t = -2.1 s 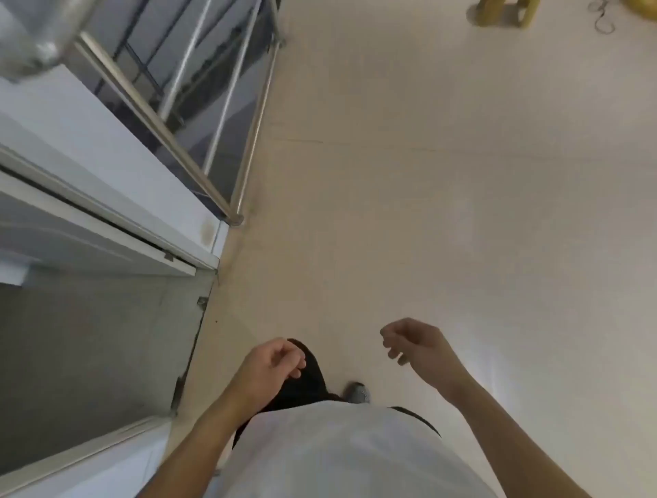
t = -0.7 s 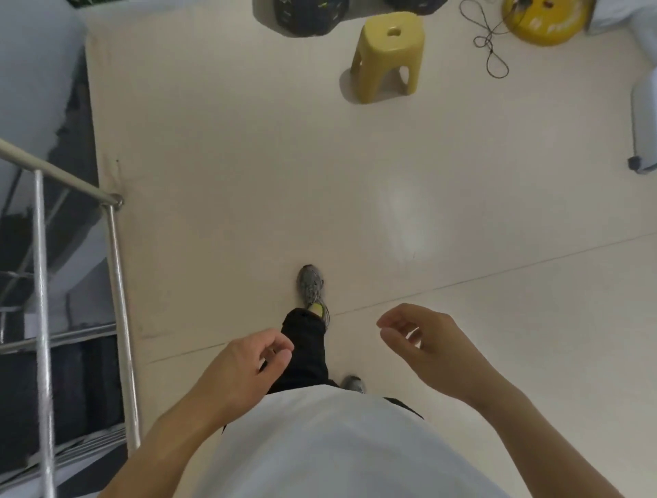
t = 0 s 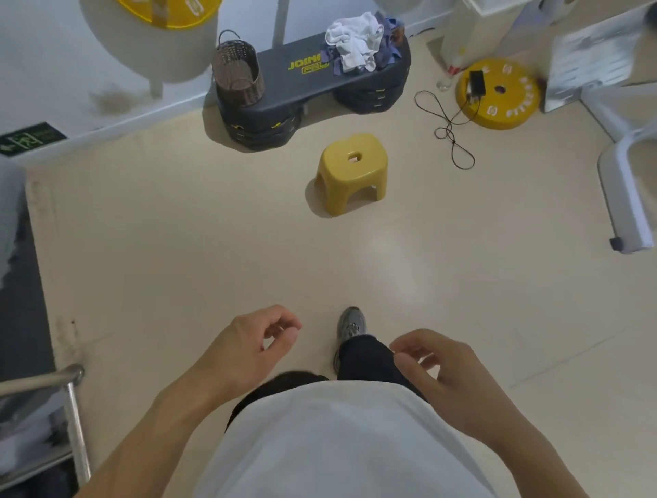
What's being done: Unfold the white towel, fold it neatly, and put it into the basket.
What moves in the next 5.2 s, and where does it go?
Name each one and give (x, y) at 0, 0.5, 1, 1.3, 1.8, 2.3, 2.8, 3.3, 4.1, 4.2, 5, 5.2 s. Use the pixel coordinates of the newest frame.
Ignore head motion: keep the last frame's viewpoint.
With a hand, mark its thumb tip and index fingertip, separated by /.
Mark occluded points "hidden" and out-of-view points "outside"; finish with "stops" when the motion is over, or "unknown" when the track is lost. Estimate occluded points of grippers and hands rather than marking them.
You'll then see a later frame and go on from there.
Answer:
white towel: (351, 41) (351, 41) (351, 41) (351, 41) (351, 41) (351, 41) (351, 41) (350, 41) (324, 44) (321, 49) (319, 45) (311, 60)
off-white crumpled towel: hidden hidden hidden hidden hidden hidden (367, 23) (368, 38) (348, 18) (346, 24) (338, 8) (338, 8)
left hand: (294, 332)/(301, 335) (252, 115)/(258, 115) outside outside outside outside (348, 40)/(343, 45) (347, 46)/(344, 50) (303, 39)/(303, 36) (303, 41)/(301, 40) (318, 28)/(314, 19) (297, 44)/(294, 38)
right hand: (399, 358)/(391, 359) (332, 84)/(326, 81) outside outside outside outside (372, 23)/(372, 21) (373, 25)/(369, 26) (340, 10)/(339, 9) (341, 16)/(340, 17) (317, 18)/(317, 13) (321, 45)/(320, 41)

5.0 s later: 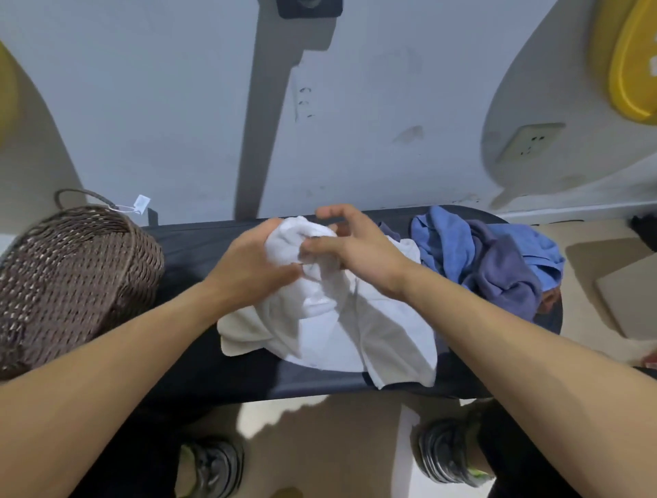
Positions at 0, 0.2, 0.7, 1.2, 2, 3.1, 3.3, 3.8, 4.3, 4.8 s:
white towel: (303, 298) (278, 312) (253, 318) (295, 306) (294, 311) (285, 256) (283, 273) (269, 330) (258, 299) (265, 269)
off-white crumpled towel: (398, 329) (398, 329) (398, 329) (429, 291) (425, 267) stops
left hand: (306, 264)/(302, 231) (240, 275)/(241, 252) (243, 324)/(237, 297) (306, 308)/(285, 278) (284, 271)/(287, 273) (226, 261)/(199, 270) (218, 270)/(197, 276) (281, 323)/(276, 293) (286, 248)/(260, 267) (244, 193)/(254, 216)
right hand: (305, 248)/(317, 216) (312, 294)/(315, 277) (314, 329)/(306, 324) (462, 214)/(446, 208) (298, 268)/(306, 261) (360, 195)/(375, 209) (361, 225)/(373, 234) (345, 310)/(352, 303) (297, 296)/(302, 285) (318, 232)/(313, 226)

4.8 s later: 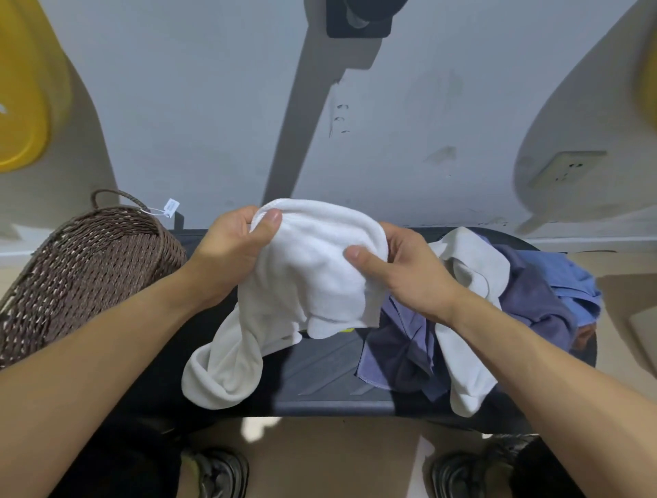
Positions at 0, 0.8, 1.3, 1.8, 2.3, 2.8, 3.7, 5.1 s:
white towel: (293, 282) (272, 280) (261, 316) (266, 315) (266, 302) (265, 303) (248, 303) (272, 320)
left hand: (280, 206)/(285, 228) (237, 194)/(235, 212) (244, 286)/(228, 302) (252, 274)/(249, 281) (228, 284)/(220, 266) (268, 324)/(262, 319) (223, 324)/(208, 320) (282, 424)/(292, 393)
right hand: (351, 249)/(344, 243) (348, 299)/(364, 298) (333, 247)/(334, 248) (332, 268)/(334, 271) (333, 289)/(346, 266) (402, 304)/(394, 302) (346, 273)/(343, 261) (373, 380)/(358, 357)

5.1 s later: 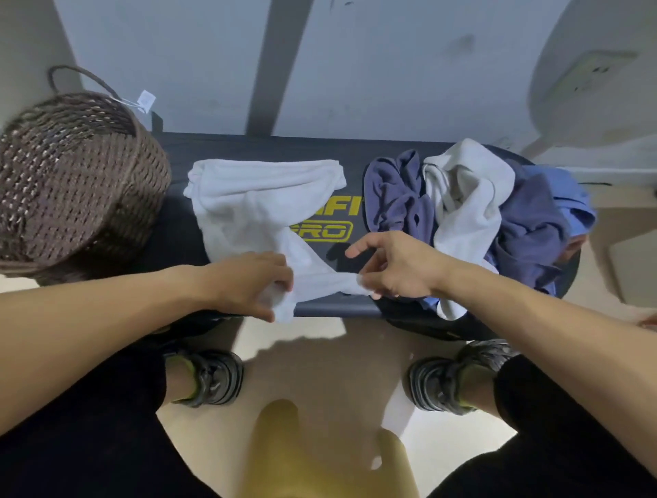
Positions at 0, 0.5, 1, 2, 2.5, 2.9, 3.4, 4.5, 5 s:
white towel: (265, 221) (281, 234) (274, 223) (288, 223) (283, 245) (280, 249) (260, 234) (249, 253) (243, 252)
left hand: (276, 319)/(286, 294) (268, 250)/(265, 256) (216, 192)/(223, 198) (244, 241)/(236, 239) (243, 282)/(229, 287) (241, 268)/(227, 289) (217, 276)/(199, 279) (172, 288)/(163, 292) (159, 284)/(146, 294)
right hand: (366, 279)/(352, 259) (394, 292)/(373, 307) (357, 233)/(353, 213) (369, 223)/(384, 241) (338, 217)/(338, 203) (250, 239)/(250, 238) (208, 170)/(215, 165) (221, 170)/(233, 171) (218, 162)/(230, 161)

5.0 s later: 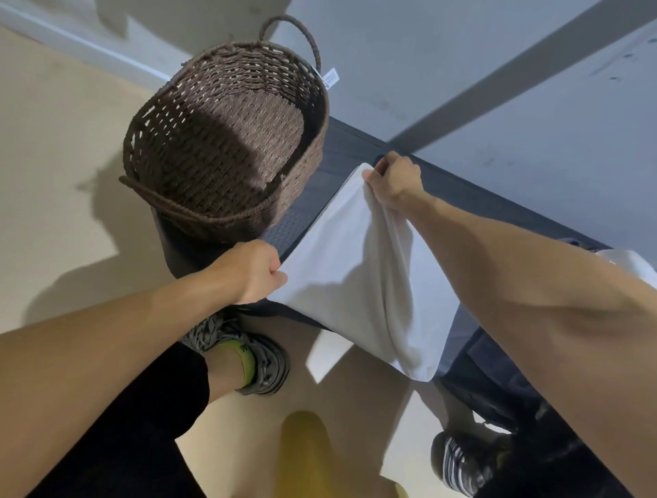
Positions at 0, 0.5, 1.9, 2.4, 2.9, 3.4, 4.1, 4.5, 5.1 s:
white towel: (364, 272) (374, 270) (390, 298) (379, 286) (374, 281) (371, 280) (387, 277) (390, 279) (382, 274)
left hand: (282, 274)/(267, 280) (285, 279)/(279, 273) (278, 308)/(273, 317) (349, 207)/(369, 191) (348, 188)/(343, 179) (354, 183)/(351, 181) (356, 171)/(355, 157) (368, 188)/(370, 181) (364, 172)/(362, 168)
right hand: (368, 169)/(376, 171) (368, 169)/(383, 184) (437, 376)/(438, 367) (453, 287)/(453, 279) (467, 222)/(468, 228) (450, 225)/(463, 222) (483, 232)/(502, 236) (500, 239)/(506, 244) (494, 230)/(491, 242)

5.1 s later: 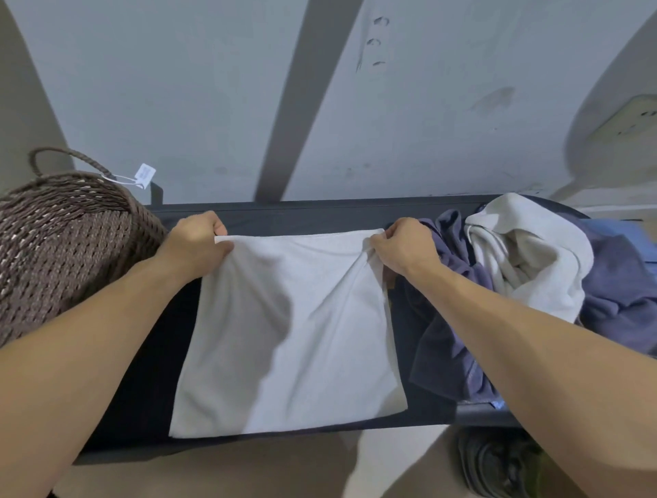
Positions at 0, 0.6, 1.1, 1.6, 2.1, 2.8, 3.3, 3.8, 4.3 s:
white towel: (293, 334) (292, 334) (295, 334) (300, 319) (302, 314) (293, 306) (295, 308) (299, 314) (305, 332)
left hand: (227, 241)/(220, 239) (228, 255)/(220, 249) (226, 262)/(220, 251) (225, 245)/(219, 244) (213, 230)/(216, 233) (214, 395)/(184, 378) (196, 398)/(190, 399) (164, 395)/(161, 403) (249, 350)/(253, 341)
right hand: (380, 234)/(386, 245) (364, 241)/(371, 225) (362, 244)/(369, 238) (365, 220)/(376, 225) (369, 210)/(375, 226) (386, 377)/(404, 359) (403, 363)/(408, 364) (415, 361)/(419, 372) (396, 407)/(411, 419)

